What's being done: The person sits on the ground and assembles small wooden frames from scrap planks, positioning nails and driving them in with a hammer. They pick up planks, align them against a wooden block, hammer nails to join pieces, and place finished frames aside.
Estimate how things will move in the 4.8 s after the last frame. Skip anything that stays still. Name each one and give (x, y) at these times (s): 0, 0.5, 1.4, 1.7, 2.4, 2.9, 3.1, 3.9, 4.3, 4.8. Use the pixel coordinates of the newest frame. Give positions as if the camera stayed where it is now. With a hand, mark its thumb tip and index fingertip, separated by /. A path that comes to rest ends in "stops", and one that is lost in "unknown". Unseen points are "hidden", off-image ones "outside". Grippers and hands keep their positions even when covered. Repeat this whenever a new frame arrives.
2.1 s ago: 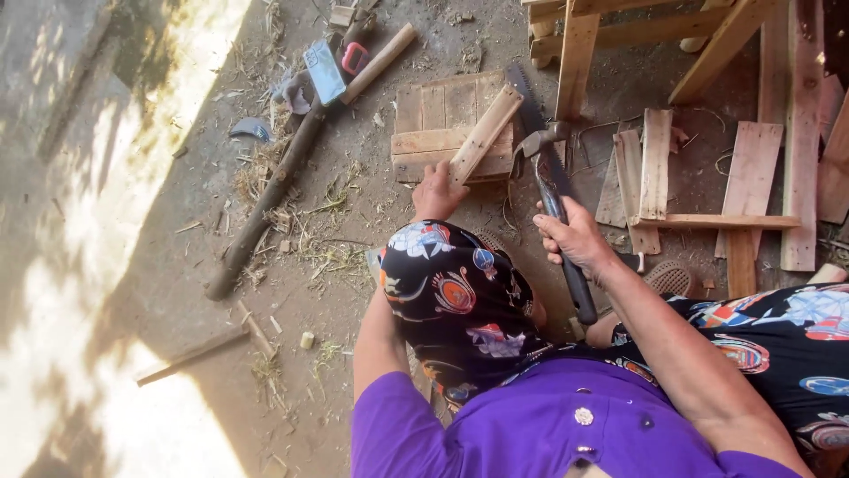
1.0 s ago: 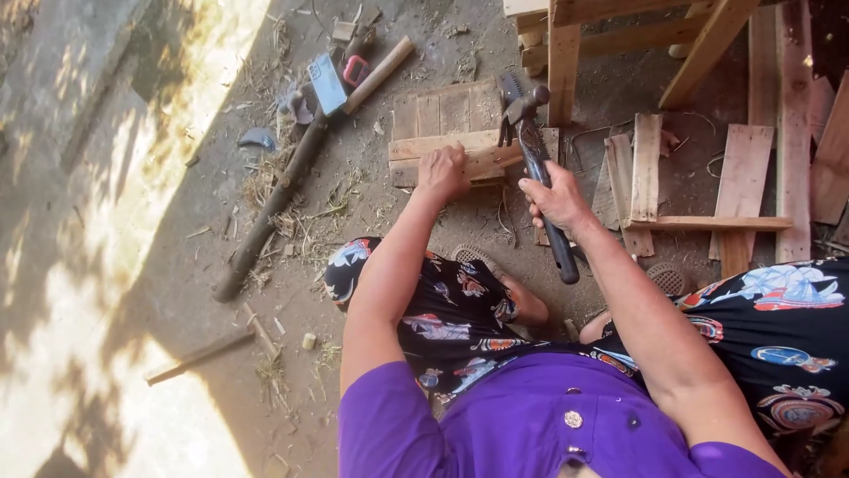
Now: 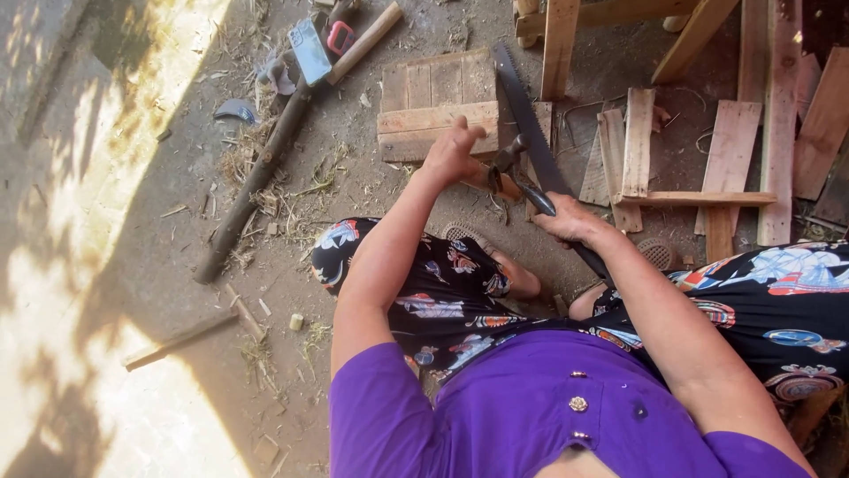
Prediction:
claw hammer with black handle: (544, 203) (559, 199) (563, 190) (563, 192) (567, 184) (566, 184) (567, 196) (569, 183) (567, 186) (570, 195)
short wooden plank with nail holes: (484, 177) (500, 157) (511, 151) (517, 156) (514, 162) (511, 170) (514, 164) (512, 163) (510, 173) (518, 167)
left hand: (472, 162)/(477, 135) (511, 143)/(490, 130) (531, 139)/(526, 136) (518, 117)/(510, 109) (521, 125)/(518, 112) (512, 123)/(508, 100) (510, 127)/(512, 110) (499, 132)/(512, 118) (497, 140)/(508, 119) (500, 142)/(511, 125)
right hand: (541, 216)/(542, 214) (548, 216)/(550, 210) (563, 214)/(562, 205) (565, 213)/(565, 203) (575, 194)/(578, 190) (575, 190)/(577, 193) (567, 216)/(568, 215) (573, 195)/(578, 198) (572, 197)/(573, 203) (575, 214)/(575, 211)

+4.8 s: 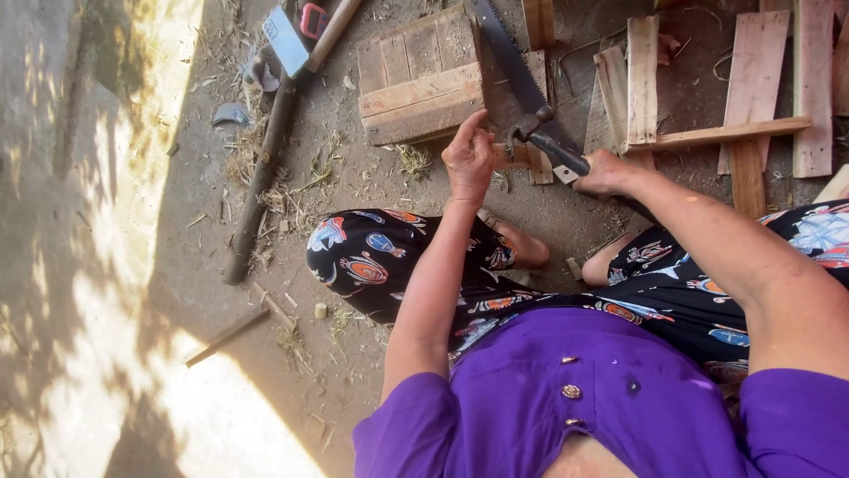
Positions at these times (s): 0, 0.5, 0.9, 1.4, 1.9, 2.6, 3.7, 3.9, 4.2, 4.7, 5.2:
claw hammer with black handle: (576, 163) (565, 177) (571, 150) (536, 139) (485, 122) (465, 113) (461, 94) (458, 74) (472, 83) (511, 110) (552, 172)
short wooden plank with nail holes: (503, 157) (489, 171) (490, 168) (451, 112) (452, 110) (436, 112) (455, 104) (455, 112) (456, 115) (462, 112) (500, 127)
left hand: (480, 131)/(490, 111) (457, 150)/(460, 129) (476, 165)/(471, 138) (443, 153)/(423, 145) (466, 157)/(440, 151) (476, 152)/(454, 158) (478, 162)/(462, 155) (477, 164)/(460, 159) (475, 166)/(457, 159) (477, 171)/(463, 162) (483, 187)/(473, 172)
right hand: (582, 185)/(583, 181) (569, 200)/(579, 197) (571, 173)/(579, 174) (542, 171)/(535, 142) (510, 158)/(492, 116) (486, 143)/(472, 102) (501, 113)/(477, 82) (502, 75)/(482, 84) (518, 82)/(478, 73) (544, 148)/(507, 103) (555, 202)/(551, 144)

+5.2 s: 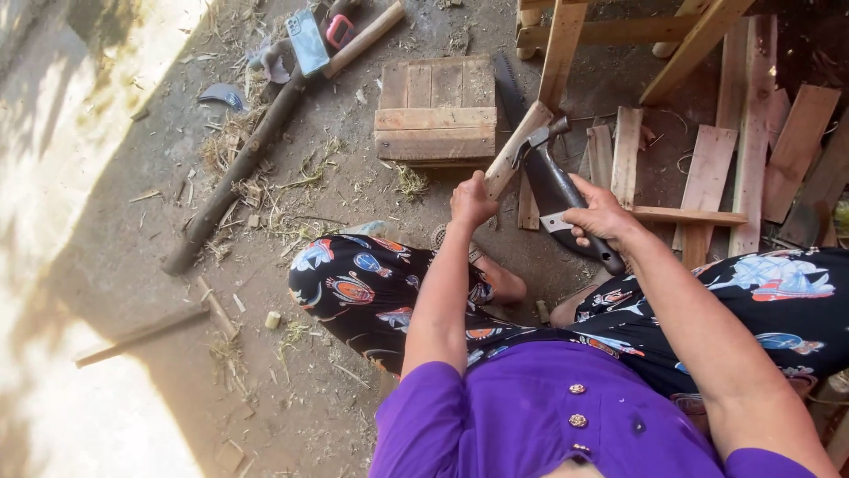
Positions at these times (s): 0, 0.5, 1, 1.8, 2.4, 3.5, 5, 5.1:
claw hammer with black handle: (568, 190) (563, 204) (559, 211) (589, 206) (581, 210) (566, 206) (511, 160) (514, 163)
short wooden plank with nail holes: (515, 151) (515, 168) (529, 163) (528, 155) (534, 157) (475, 125) stops
left hand: (490, 202)/(482, 188) (502, 213)/(490, 199) (525, 210)/(516, 202) (520, 205)/(511, 196) (506, 204)/(499, 190) (474, 177)/(456, 169) (477, 182)/(464, 173) (475, 183)/(464, 174)
right hand: (568, 216)/(569, 167) (554, 221)/(566, 185) (557, 238)/(564, 190) (571, 224)/(595, 187) (571, 233)/(590, 189) (551, 230)/(566, 181) (517, 182)/(511, 146) (519, 187)/(512, 153)

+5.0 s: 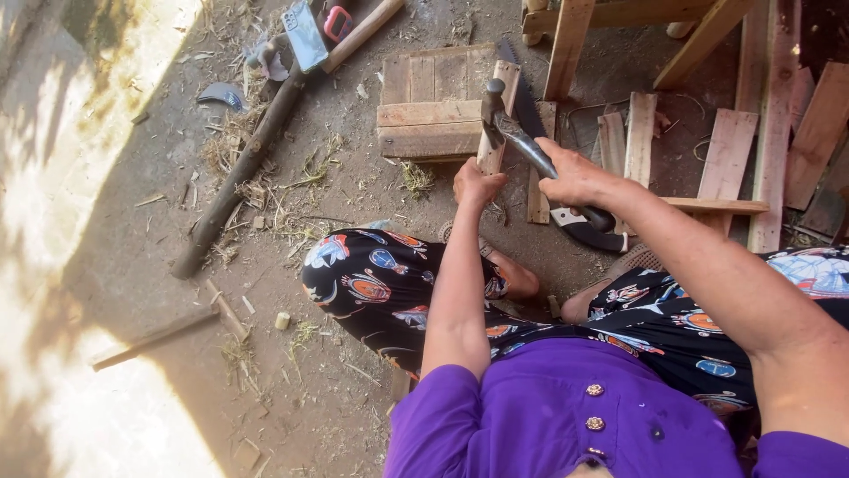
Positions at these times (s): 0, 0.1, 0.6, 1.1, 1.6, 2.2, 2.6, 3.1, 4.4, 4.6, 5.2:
claw hammer with black handle: (540, 159) (542, 162) (538, 185) (568, 199) (563, 219) (563, 228) (560, 231) (550, 243) (574, 206) (584, 204) (593, 197)
short wooden plank with nail holes: (497, 122) (497, 125) (492, 121) (529, 168) (541, 181) (550, 175) (554, 173) (554, 172) (551, 170) (557, 166) (550, 173)
left hand: (501, 181)/(487, 171) (500, 182)/(487, 172) (494, 182)/(483, 172) (502, 204)/(491, 191) (495, 210)/(494, 196) (512, 164)/(510, 165) (509, 165)/(511, 168) (504, 171)/(505, 174) (521, 155)/(514, 171) (534, 146)/(526, 162) (549, 149)/(531, 155)
right hand: (548, 182)/(539, 144) (549, 186)/(539, 150) (541, 202)/(536, 164) (571, 220)/(564, 201) (566, 241)/(561, 207) (561, 248)/(558, 220) (561, 254)/(560, 249) (555, 264)/(554, 261) (600, 228)/(599, 223) (608, 226)/(605, 223) (621, 219)/(614, 217)

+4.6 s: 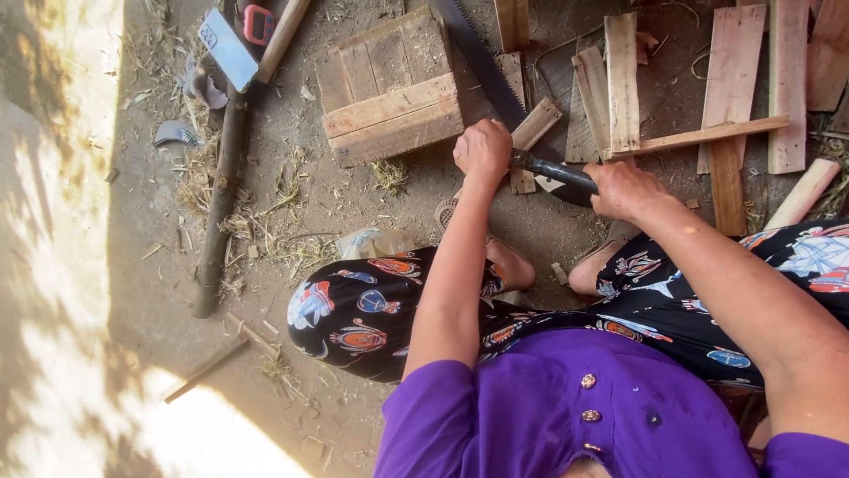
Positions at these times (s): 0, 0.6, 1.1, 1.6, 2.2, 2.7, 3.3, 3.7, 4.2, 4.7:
claw hammer with black handle: (564, 174) (574, 161) (548, 196) (536, 201) (537, 187) (558, 211) (570, 188) (566, 188) (557, 185) (532, 207)
short wooden plank with nail holes: (525, 135) (519, 145) (527, 135) (526, 132) (508, 122) (526, 153) (540, 122) (520, 125) (480, 130) (456, 136)
left hand: (493, 121)/(491, 136) (510, 120)/(493, 128) (472, 143)/(471, 148) (460, 152)/(464, 160) (452, 157)/(456, 163) (470, 160)/(476, 157) (527, 183)/(497, 155) (506, 174)/(490, 150) (465, 120)/(450, 95) (467, 81)/(461, 68)
right hand: (595, 195)/(592, 190) (609, 182)/(603, 177) (565, 224)/(566, 204) (549, 232)/(555, 218) (565, 209)/(565, 193) (584, 235)/(580, 227) (589, 224)/(585, 213) (578, 227)/(573, 212) (555, 222)/(552, 206) (531, 252)/(529, 235)

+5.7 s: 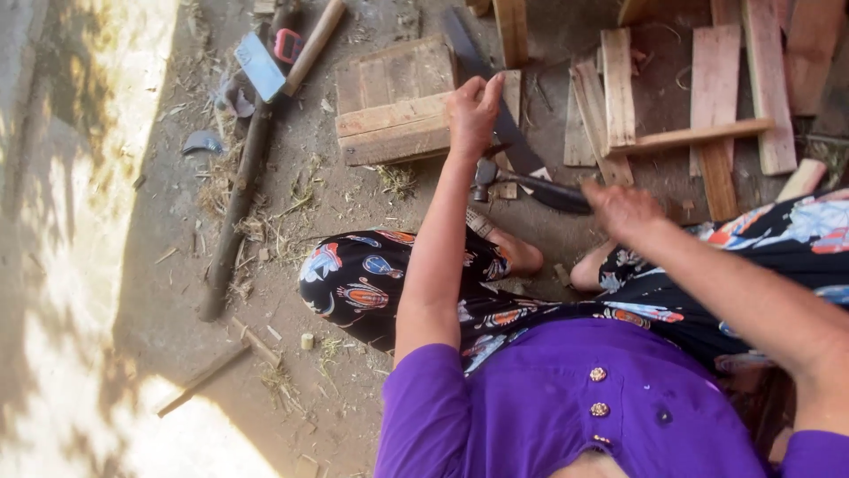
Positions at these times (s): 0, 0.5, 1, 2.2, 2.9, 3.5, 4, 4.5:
claw hammer with black handle: (547, 190) (553, 206) (538, 210) (543, 217) (568, 169) (565, 178) (573, 203) (573, 203)
short wooden plank with nail holes: (482, 141) (485, 147) (479, 149) (470, 153) (477, 145) (491, 145) (498, 151) (486, 151)
left hand: (499, 79)/(491, 107) (509, 89)/(504, 112) (495, 96)/(492, 118) (455, 90)/(462, 109) (400, 94)/(410, 114) (402, 106)/(411, 119) (406, 107)/(411, 117) (368, 117)/(394, 119)
right hand: (604, 209)/(594, 202) (586, 237)/(583, 227) (560, 244)/(558, 240) (567, 253)/(567, 246) (571, 206)/(583, 198) (568, 211)/(581, 193) (578, 156)/(566, 160) (576, 132)/(552, 140)

